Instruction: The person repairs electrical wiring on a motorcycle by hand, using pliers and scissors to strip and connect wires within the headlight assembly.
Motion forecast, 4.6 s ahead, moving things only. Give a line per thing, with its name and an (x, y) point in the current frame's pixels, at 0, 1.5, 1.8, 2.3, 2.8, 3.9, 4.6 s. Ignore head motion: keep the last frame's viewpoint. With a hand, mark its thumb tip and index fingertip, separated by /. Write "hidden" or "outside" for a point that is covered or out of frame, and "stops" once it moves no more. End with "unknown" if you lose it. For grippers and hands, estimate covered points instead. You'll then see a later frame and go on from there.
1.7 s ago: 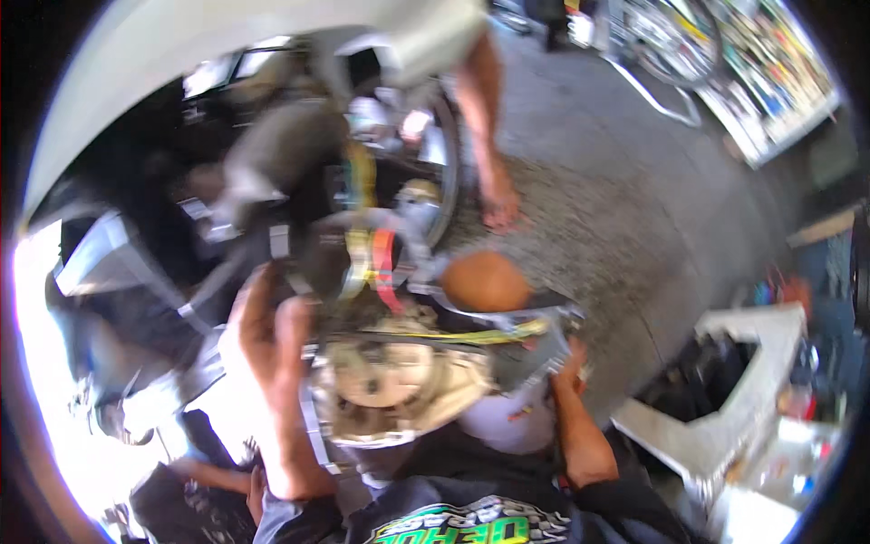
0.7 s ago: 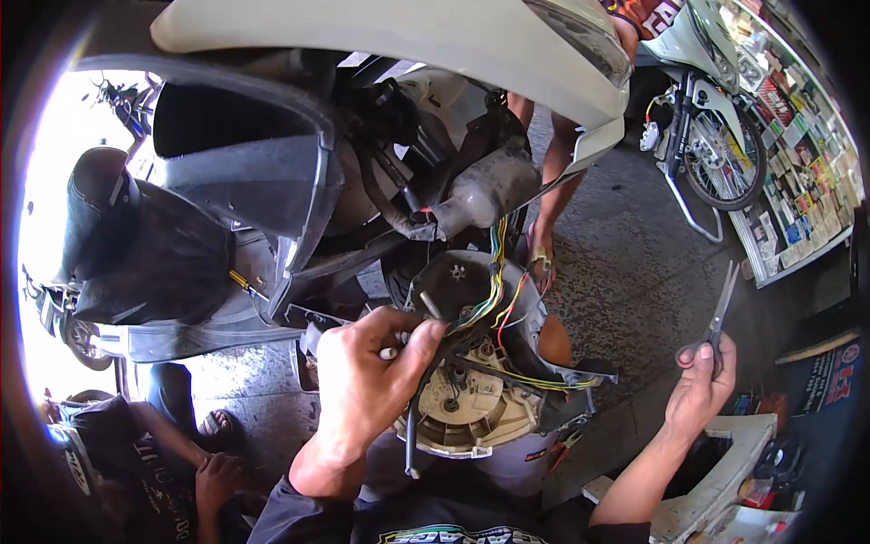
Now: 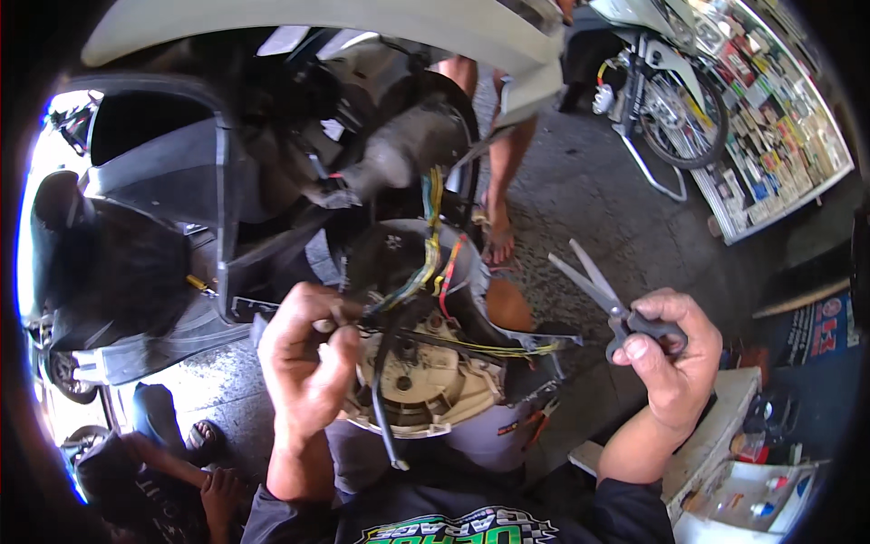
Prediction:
grey-handled scissors with red trim: (618, 313) (451, 394) (436, 391) (472, 386) (476, 378) (485, 368) (484, 341)
black-sleeved wire bundle: (347, 313) (365, 361) (365, 348) (375, 331) (364, 350) (397, 349) (408, 334)
left hand: (350, 332)/(353, 318) (361, 371)/(385, 354) (366, 358)/(386, 341) (364, 342)/(369, 322) (351, 363)/(364, 345) (387, 358)/(400, 343) (404, 352)/(402, 328)
right hand: (632, 340)/(640, 311) (501, 411)/(490, 386) (483, 418)/(499, 404) (513, 410)/(512, 386) (514, 396)/(507, 368) (529, 387)/(523, 359) (518, 345)/(519, 329)

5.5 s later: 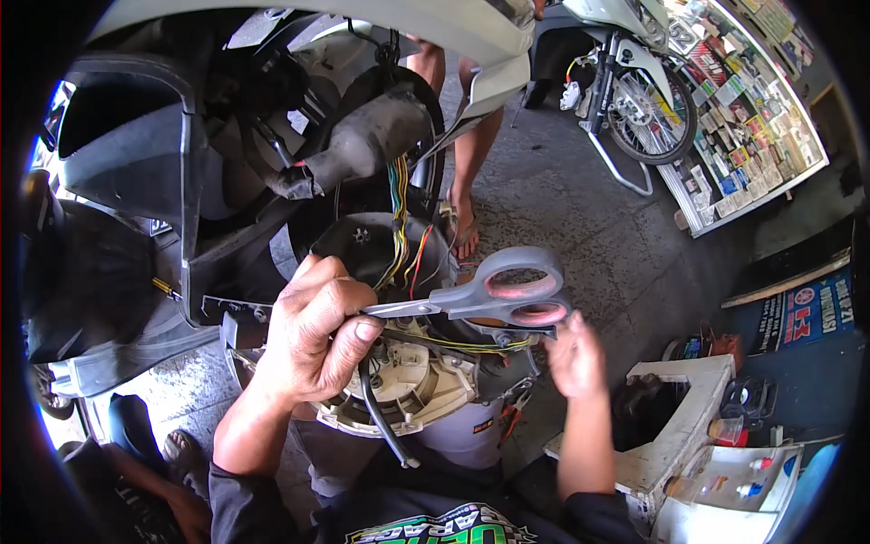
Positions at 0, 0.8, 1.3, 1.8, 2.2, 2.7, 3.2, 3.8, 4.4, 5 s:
grey-handled scissors with red trim: (455, 301) (458, 286) (471, 272) (487, 286) (464, 283) (443, 271) (435, 271) (454, 272) (432, 260) (365, 281)
handlebar cover with instrument cluster and wiring: (408, 354) (405, 352) (437, 341) (469, 329) (451, 320) (431, 288) (429, 304) (433, 332) (394, 336) (390, 334)
left hand: (385, 323)/(370, 307) (388, 316)/(375, 299) (400, 311)/(380, 299) (413, 314)/(390, 309) (391, 313)/(381, 302) (373, 301)/(354, 304) (368, 305)/(355, 305) (388, 311)/(368, 294) (374, 306)/(354, 292) (329, 319)/(310, 301)
right hand: (578, 311)/(544, 303) (572, 312)/(527, 310) (576, 301)/(535, 283) (566, 270)/(538, 266) (540, 280)/(531, 271) (534, 267)/(521, 267) (529, 267)/(514, 278) (553, 272)/(533, 285) (545, 266)/(523, 286) (542, 250)/(515, 276)

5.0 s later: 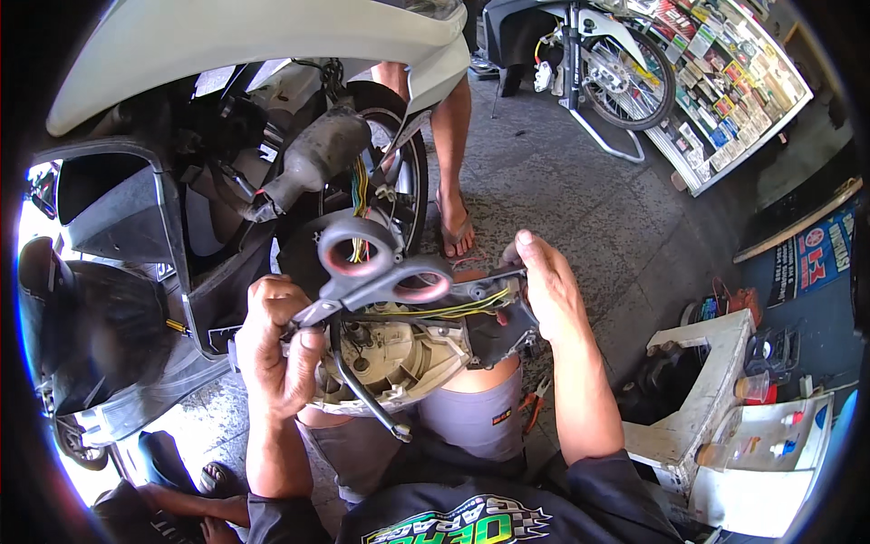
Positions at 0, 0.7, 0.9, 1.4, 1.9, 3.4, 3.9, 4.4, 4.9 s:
grey-handled scissors with red trim: (351, 290) (296, 270) (285, 271) (251, 247) (235, 286) (269, 299) (271, 298) (288, 301) (283, 297)
handlebar cover with instrument cluster and wiring: (387, 337) (390, 339) (387, 338) (382, 341) (373, 343) stops
black-sleeved wire bundle: hidden hidden hidden hidden hidden (288, 341) (291, 340) (305, 332) (301, 339)
left hand: (321, 329)/(304, 315) (296, 318)/(286, 302) (290, 318)/(277, 301) (271, 316)/(265, 310) (266, 336)/(271, 332) (289, 351)/(286, 341) (286, 349)/(284, 341) (295, 356)/(296, 349) (292, 352)/(296, 347)
right hand: (527, 233)/(507, 264) (513, 312)/(500, 286) (516, 301)/(505, 278) (547, 288)/(522, 279) (519, 279)/(508, 266) (498, 306)/(510, 295) (489, 321)/(491, 300) (457, 326)/(451, 309) (449, 323)/(448, 312)

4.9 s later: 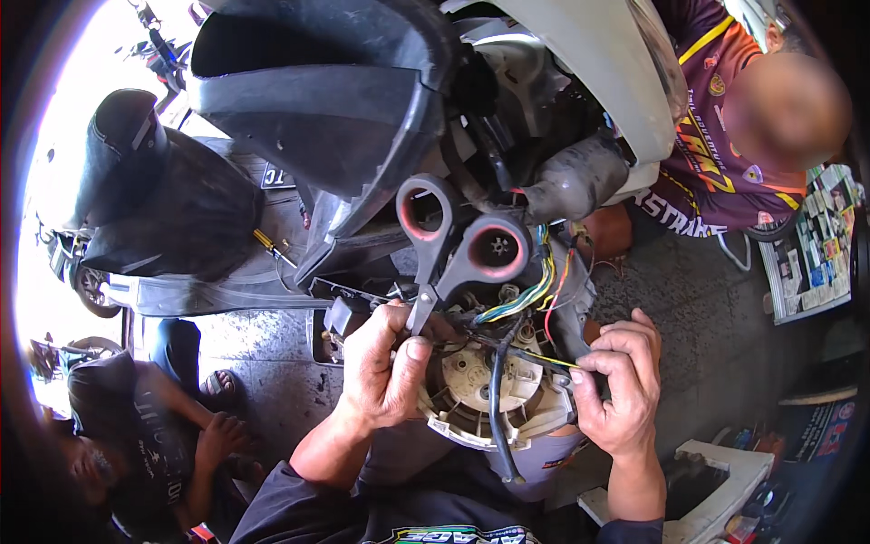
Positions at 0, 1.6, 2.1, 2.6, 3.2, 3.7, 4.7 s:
grey-handled scissors with red trim: (438, 279) (483, 461) (508, 482) (505, 490) (535, 481) (507, 484) (488, 463)
black-sleeved wire bundle: (438, 329) (450, 402) (455, 415) (449, 417) (464, 418) (457, 417) (447, 419)
left hand: (427, 341)/(424, 334) (453, 417)/(462, 388) (458, 424)/(463, 395) (451, 430)/(470, 398) (464, 428)/(480, 400) (452, 431)/(470, 402) (450, 434)/(448, 402)
right hand: (579, 370)/(587, 361) (489, 530)/(519, 478) (486, 527)/(518, 504) (489, 516)/(509, 500) (509, 506)/(543, 486) (492, 509)/(505, 496) (489, 507)/(499, 475)

